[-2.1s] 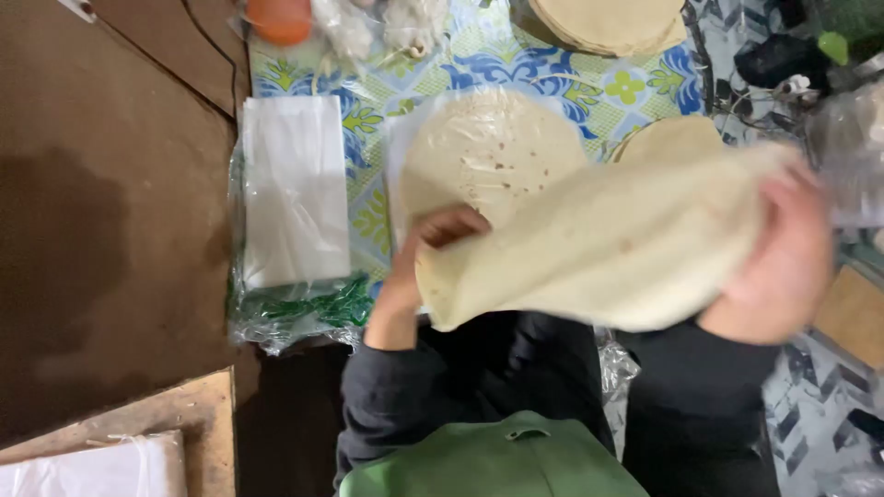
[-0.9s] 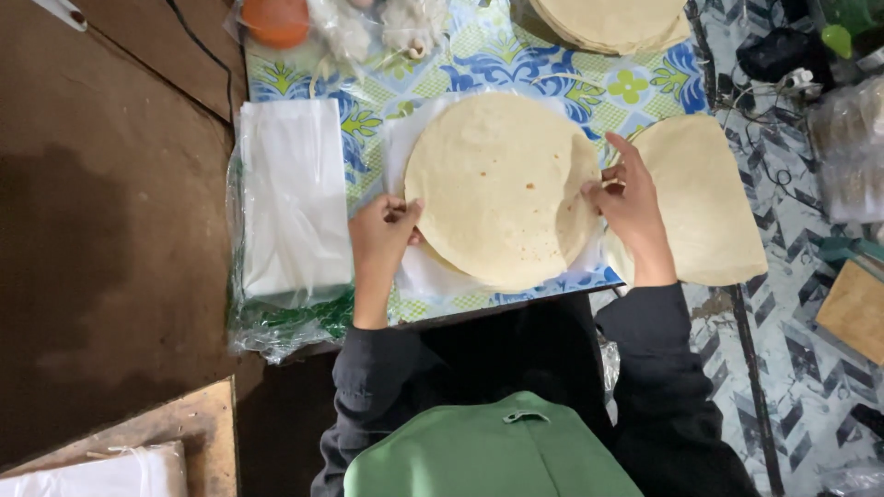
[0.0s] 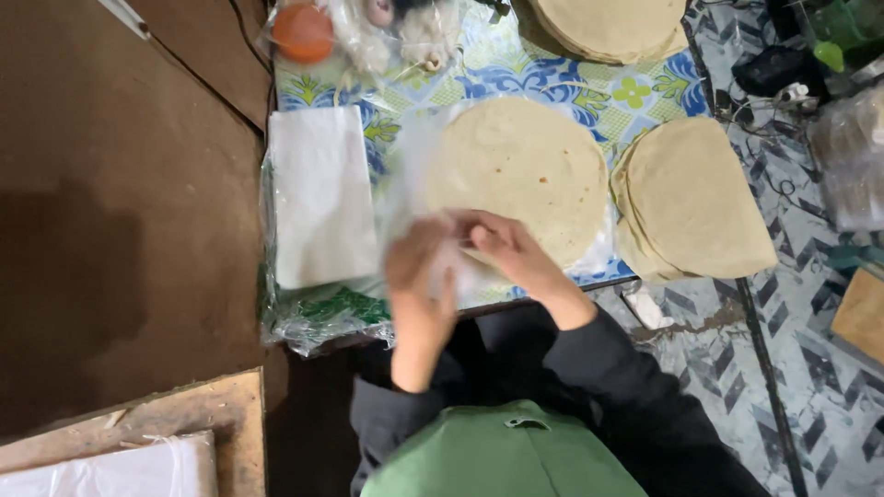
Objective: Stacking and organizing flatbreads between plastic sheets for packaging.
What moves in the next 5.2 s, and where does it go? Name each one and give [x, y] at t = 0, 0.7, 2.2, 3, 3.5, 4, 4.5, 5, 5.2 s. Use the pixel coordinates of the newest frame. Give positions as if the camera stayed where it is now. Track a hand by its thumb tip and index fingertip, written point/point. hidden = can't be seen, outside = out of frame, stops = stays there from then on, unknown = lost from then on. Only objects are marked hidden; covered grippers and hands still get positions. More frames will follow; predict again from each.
clear plastic sheet: [425, 200] [532, 220] [494, 191] [489, 185] [489, 183] [487, 191] [487, 186] [506, 197] [506, 197]
left hand: [450, 268]/[445, 231] [481, 226]/[462, 171] [421, 218]/[420, 235] [401, 137]/[396, 148] [396, 158]/[383, 174] [421, 253]/[394, 227] [479, 177]/[455, 130] [502, 186]/[452, 138] [498, 185]/[453, 142]
right hand: [472, 233]/[453, 219] [600, 214]/[571, 219] [579, 218]/[593, 168] [562, 126]/[575, 96] [593, 149]/[607, 128] [580, 241]/[590, 187] [497, 167]/[501, 127] [617, 188]/[636, 162] [628, 199]/[643, 174]

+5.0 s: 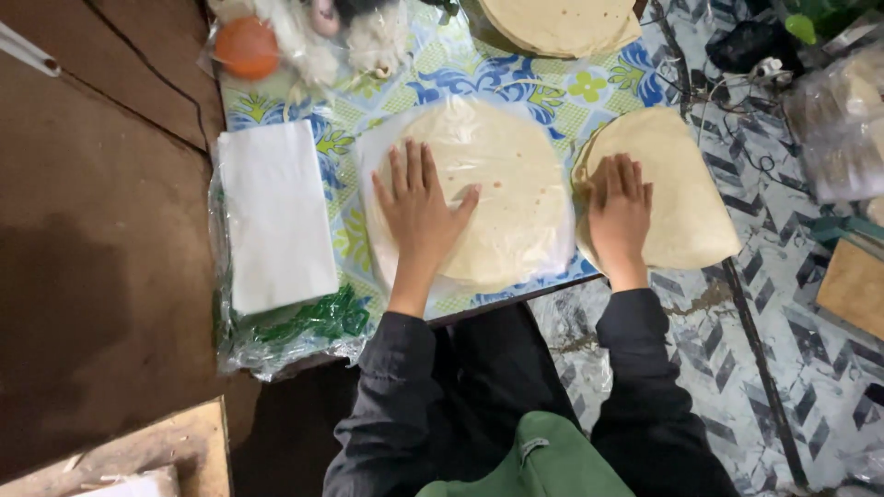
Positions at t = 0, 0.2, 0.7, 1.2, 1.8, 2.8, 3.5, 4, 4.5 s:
round flatbread with an orange-brown patch: [662, 188] [662, 188] [662, 188] [662, 188] [663, 186] [693, 208] outside [641, 341] [486, 205]
left hand: [476, 189]/[421, 143] [472, 189]/[422, 147] [472, 190]/[422, 149] [471, 190]/[422, 151] [472, 188]/[426, 148] [612, 247]/[625, 210] [651, 261]/[646, 209] [486, 295]/[491, 274] [408, 190]/[403, 202]
right hand: [594, 181]/[612, 154] [606, 193]/[620, 167] [600, 195]/[608, 183] [597, 181]/[601, 176] [602, 171]/[613, 163] [650, 191]/[662, 210] outside [756, 289]/[742, 256] [575, 171]/[568, 175]

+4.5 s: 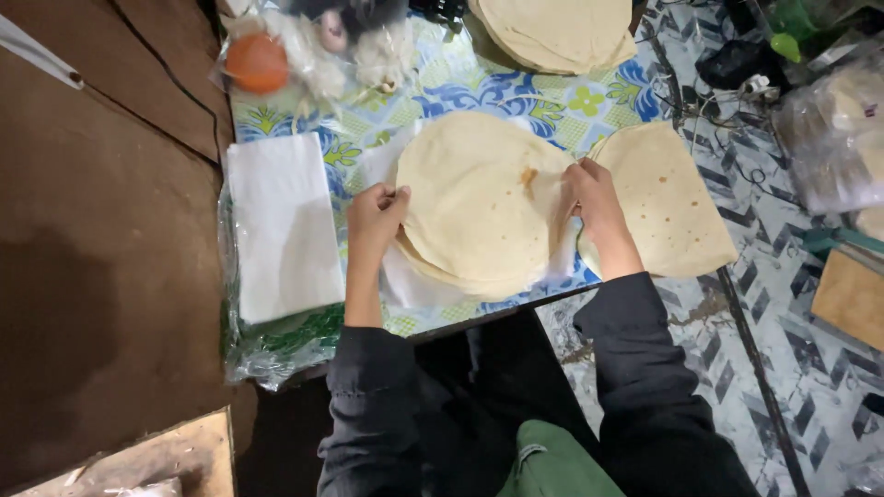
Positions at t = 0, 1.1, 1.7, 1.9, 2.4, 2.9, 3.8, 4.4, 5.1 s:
round flatbread with an orange-brown patch: [483, 197] [469, 184] stops
clear plastic sheet: [285, 226] [299, 213] [322, 214] [328, 210] [363, 192] [358, 200] [461, 189] stops
left hand: [409, 187]/[404, 199] [344, 240]/[337, 231] [347, 255]/[266, 228] [385, 243]/[323, 198] [386, 245]/[370, 237] [333, 256]/[327, 256] [346, 233]/[335, 217] [402, 245]/[392, 257] [362, 212]/[377, 240]
right hand: [571, 170]/[564, 173] [535, 209]/[554, 158] [400, 247]/[393, 226] [377, 237]/[379, 231] [375, 228]/[410, 232] [397, 228]/[404, 224] [570, 167]/[550, 152] [550, 212]/[549, 188] [550, 198]/[552, 164]

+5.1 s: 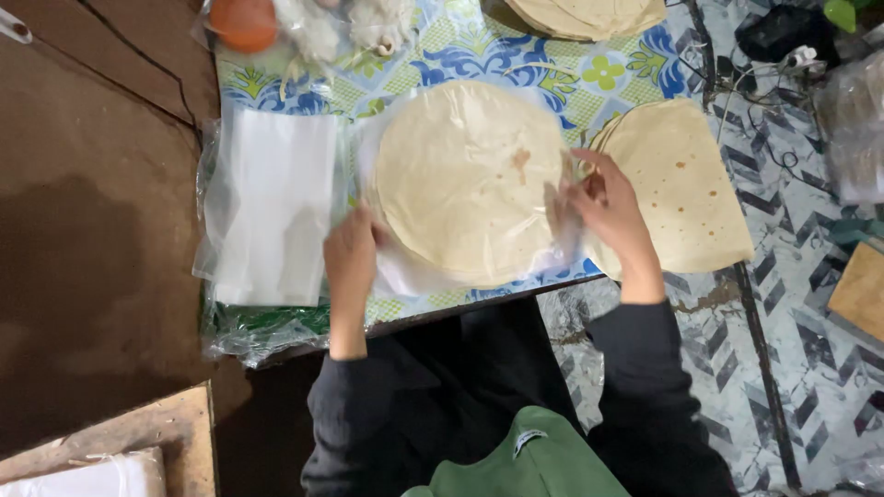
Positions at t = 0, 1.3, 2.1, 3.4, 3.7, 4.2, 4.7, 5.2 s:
clear plastic sheet: [467, 185] [449, 163] [481, 188] stops
round flatbread with scattered brown spots: [674, 185] [674, 185] [674, 185] [674, 185] [674, 185] [692, 192] [683, 195] [683, 201]
left hand: [364, 205]/[380, 233] [419, 142]/[388, 111] [444, 220]/[430, 171] [602, 232]/[597, 219] [600, 234]/[608, 216] [603, 229]/[631, 196] [625, 217]/[627, 200] [633, 209]/[627, 212]
right hand: [563, 194]/[566, 158] [493, 126]/[497, 90] [629, 201]/[636, 183] [635, 197]/[637, 191] [642, 210]/[644, 195] [650, 210]/[649, 201] [640, 219]/[642, 210] [654, 218]/[652, 206]

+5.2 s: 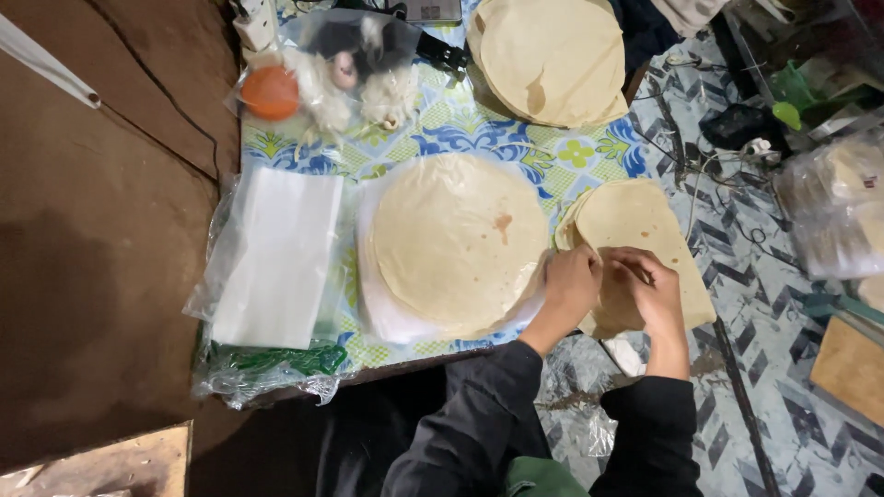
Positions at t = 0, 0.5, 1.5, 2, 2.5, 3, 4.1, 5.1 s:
round flatbread with scattered brown spots: [642, 254] [641, 251] [642, 253] [644, 252] [629, 240] [623, 234] [630, 238] [651, 255]
left hand: [597, 261]/[592, 263] [598, 263]/[594, 263] [591, 265]/[589, 261] [596, 267]/[592, 260] [581, 261]/[579, 255] [575, 264]/[575, 255] [573, 259]/[569, 240] [589, 235]/[590, 231]
right hand: [615, 268]/[612, 258] [611, 273]/[607, 263] [604, 264]/[608, 258] [607, 279]/[611, 262] [598, 283]/[604, 270] [595, 283]/[596, 271] [576, 221]/[580, 216] [606, 236]/[605, 227]

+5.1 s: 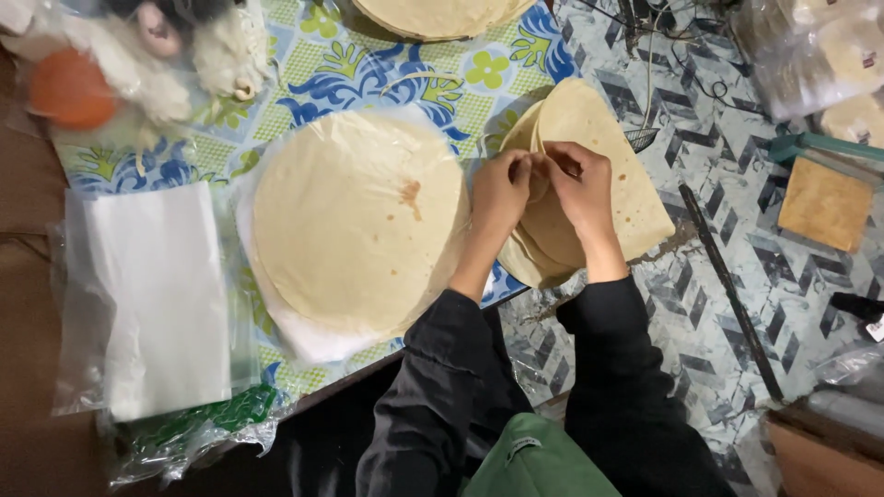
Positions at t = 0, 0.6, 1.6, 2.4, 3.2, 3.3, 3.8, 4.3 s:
round flatbread with scattered brown spots: [597, 171] [593, 178] [577, 451] [307, 248] [279, 279] stops
clear plastic sheet: [157, 300] [157, 300] [157, 300] [157, 300] [157, 300] [161, 292] [185, 294] [272, 268]
left hand: [528, 161]/[529, 155] [567, 184]/[543, 142] [554, 301]/[560, 202] [293, 213]/[286, 216] [276, 278]/[245, 273] [230, 292]/[195, 292] [281, 302]/[261, 278] [330, 316]/[324, 298]
right hand: [546, 157]/[544, 147] [605, 169]/[605, 160] [751, 481]/[753, 476] [458, 146]/[462, 155] [454, 201]/[469, 135] [438, 207]/[437, 148] [350, 254]/[334, 222] [344, 257]/[320, 223]

